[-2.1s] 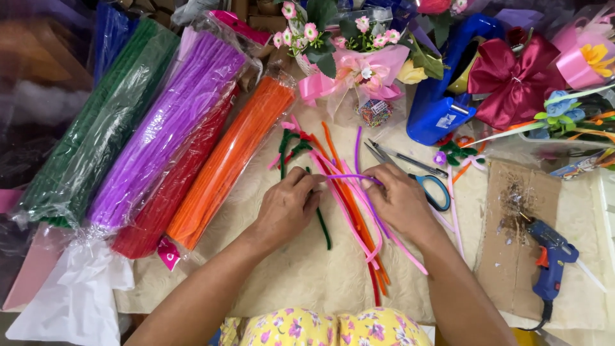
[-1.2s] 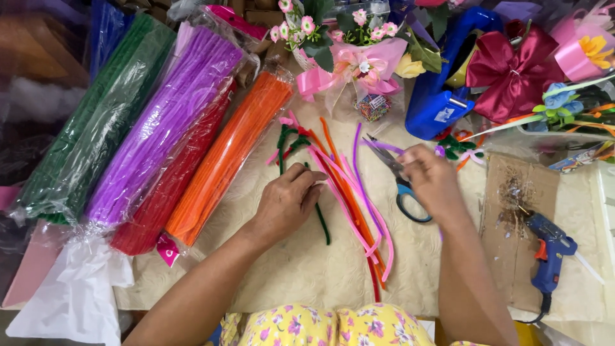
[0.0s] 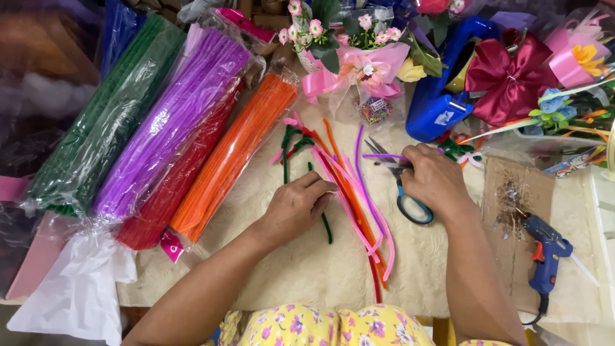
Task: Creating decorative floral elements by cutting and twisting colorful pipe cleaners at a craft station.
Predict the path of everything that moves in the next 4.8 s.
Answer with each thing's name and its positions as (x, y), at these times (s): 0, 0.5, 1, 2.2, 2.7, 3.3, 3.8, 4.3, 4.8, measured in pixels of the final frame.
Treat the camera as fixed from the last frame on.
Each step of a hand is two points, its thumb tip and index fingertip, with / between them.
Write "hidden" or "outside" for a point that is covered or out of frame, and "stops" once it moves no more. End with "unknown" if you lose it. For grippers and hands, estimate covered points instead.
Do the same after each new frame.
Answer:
purple pipe cleaner: (404, 159) (383, 160) (396, 168) (350, 200) (350, 196) (349, 200) (356, 216) (345, 209) (336, 195)
clear pen with black cap: (392, 165) (378, 170) (351, 189) (350, 203) (341, 193) (340, 197) (357, 225) (355, 212) (343, 191)
left hand: (328, 195)/(335, 191) (342, 199)/(356, 183) (325, 194)/(342, 180) (341, 210)/(344, 191) (341, 205)/(343, 182) (343, 206)/(346, 189) (344, 227)/(349, 212) (340, 213)/(343, 198) (337, 194)/(335, 181)
right hand: (409, 173)/(405, 162) (363, 173)/(361, 168) (402, 171)/(388, 169) (363, 197)/(353, 206) (356, 197)/(356, 213) (356, 199)/(355, 212) (358, 212)/(362, 216) (347, 199)/(346, 212) (328, 216)/(331, 222)

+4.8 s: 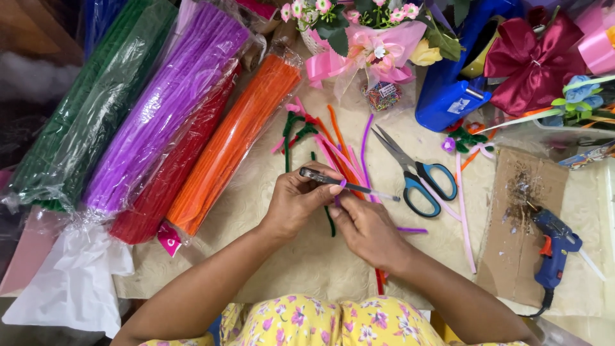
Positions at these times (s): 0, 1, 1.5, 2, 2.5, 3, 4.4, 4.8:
purple pipe cleaner: (341, 188) (340, 192) (350, 201) (335, 186) (344, 189) (342, 191) (341, 181) (341, 182)
clear pen with black cap: (349, 185) (349, 195) (339, 193) (344, 191) (342, 184) (347, 194) (344, 181) (338, 179)
left hand: (342, 188)/(341, 174) (335, 189)/(336, 179) (342, 197)/(344, 187) (328, 183)/(328, 174) (337, 187)/(336, 177) (336, 188)/(333, 176) (330, 182)/(327, 169) (331, 183)/(327, 172)
right hand: (332, 210)/(334, 216) (338, 208)/(337, 221) (366, 203)/(363, 212) (339, 197)/(330, 212) (346, 215)/(341, 229) (354, 187)/(353, 197) (350, 191)/(341, 204) (344, 204)/(337, 217)

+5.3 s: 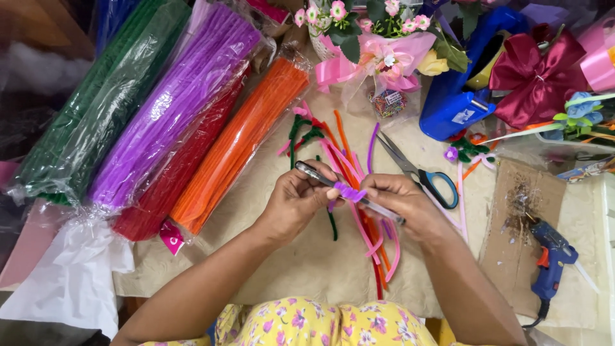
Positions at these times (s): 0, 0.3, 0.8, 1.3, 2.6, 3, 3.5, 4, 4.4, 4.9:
purple pipe cleaner: (350, 193) (345, 183) (348, 183) (346, 179) (359, 188) (361, 190) (366, 192) (365, 202) (365, 188) (370, 209)
clear pen with black cap: (350, 193) (344, 182) (347, 182) (346, 178) (355, 190) (357, 192) (363, 215) (367, 209) (370, 187) (381, 184)
left hand: (337, 191)/(334, 178) (328, 181)/(322, 171) (332, 184)/(326, 173) (329, 180)/(320, 169) (353, 199)/(346, 190) (353, 204)/(355, 199) (369, 205)/(374, 202) (376, 179)/(373, 187) (369, 173)/(377, 173) (375, 192)/(375, 191)
right hand: (366, 190)/(361, 199) (357, 194)/(343, 203) (356, 195)/(337, 200) (359, 190)/(343, 191) (359, 197)/(352, 201) (362, 200)/(351, 207) (366, 204)/(360, 209) (377, 203)/(374, 208) (378, 190)/(376, 194) (385, 181)/(375, 183)

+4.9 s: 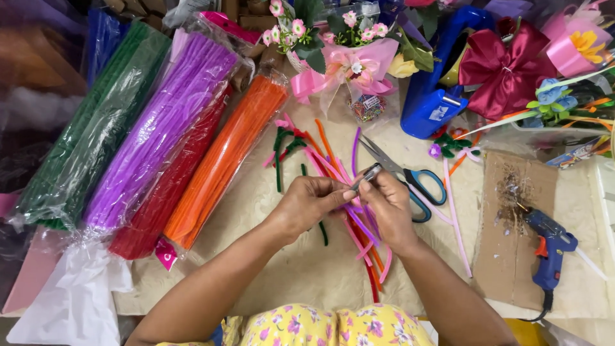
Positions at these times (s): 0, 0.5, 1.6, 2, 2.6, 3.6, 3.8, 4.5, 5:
purple pipe cleaner: (352, 210) (342, 208) (341, 188) (342, 189) (343, 192) (345, 180) (346, 183) (344, 190) (347, 188)
clear pen with black cap: (357, 185) (412, 161) (369, 141) stops
left hand: (354, 193)/(355, 193) (341, 193)/(344, 189) (344, 206)/(344, 171) (340, 193)/(346, 173) (339, 192)/(342, 180) (333, 179)/(328, 172) (334, 181)/(328, 174) (338, 188)/(340, 174) (339, 182)/(343, 170)
right hand: (363, 182)/(355, 184) (447, 150)/(433, 151) (355, 180)/(345, 177) (353, 183)/(343, 182) (350, 189)/(339, 187) (365, 194)/(355, 177) (363, 201)/(351, 187) (359, 214)/(348, 208) (355, 197)/(357, 201)

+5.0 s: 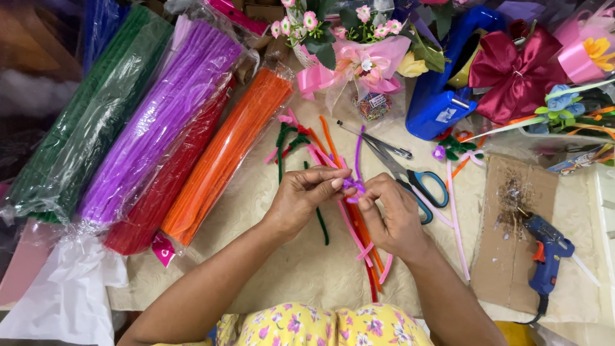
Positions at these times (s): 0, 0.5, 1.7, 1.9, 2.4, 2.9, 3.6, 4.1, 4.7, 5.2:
purple pipe cleaner: (353, 187) (350, 180) (351, 182) (351, 183) (350, 181) (349, 182) (358, 202) (356, 189) (353, 197) (350, 181)
left hand: (344, 181)/(349, 169) (345, 186)/(342, 172) (347, 186)/(342, 180) (352, 194)/(345, 186) (351, 191)/(339, 162) (346, 187)/(346, 172) (352, 201)/(358, 196) (344, 189)/(350, 181) (348, 194)/(350, 187) (341, 184)/(342, 176)
right hand: (362, 197)/(363, 201) (360, 187)/(362, 196) (353, 192)/(352, 191) (358, 191)/(355, 191) (362, 190)/(358, 197) (365, 183)/(363, 177) (375, 185)/(373, 193) (390, 175)/(388, 184) (357, 189)/(357, 202) (373, 183)/(352, 190)

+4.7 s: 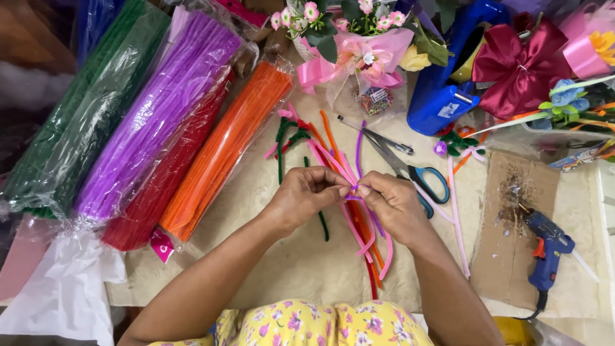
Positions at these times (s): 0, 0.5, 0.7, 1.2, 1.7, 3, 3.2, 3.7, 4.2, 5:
purple pipe cleaner: (353, 193) (349, 178) (347, 174) (350, 177) (348, 177) (341, 183) (343, 180) (341, 179) (338, 177) (344, 173)
left hand: (348, 190)/(349, 183) (341, 180)/(341, 172) (336, 176)/(337, 169) (341, 182)/(341, 173) (333, 179)/(336, 171) (338, 189)/(342, 177) (342, 186)/(344, 166) (340, 179)/(342, 165) (337, 182)/(341, 169) (343, 177)/(346, 171)
right hand: (357, 185)/(357, 199) (373, 180)/(352, 186) (380, 189)/(345, 197) (355, 185)/(349, 201) (377, 174)/(374, 153) (347, 187)/(350, 188) (352, 183)/(349, 191) (346, 183)/(350, 187) (344, 182)/(346, 188) (351, 181)/(347, 188)

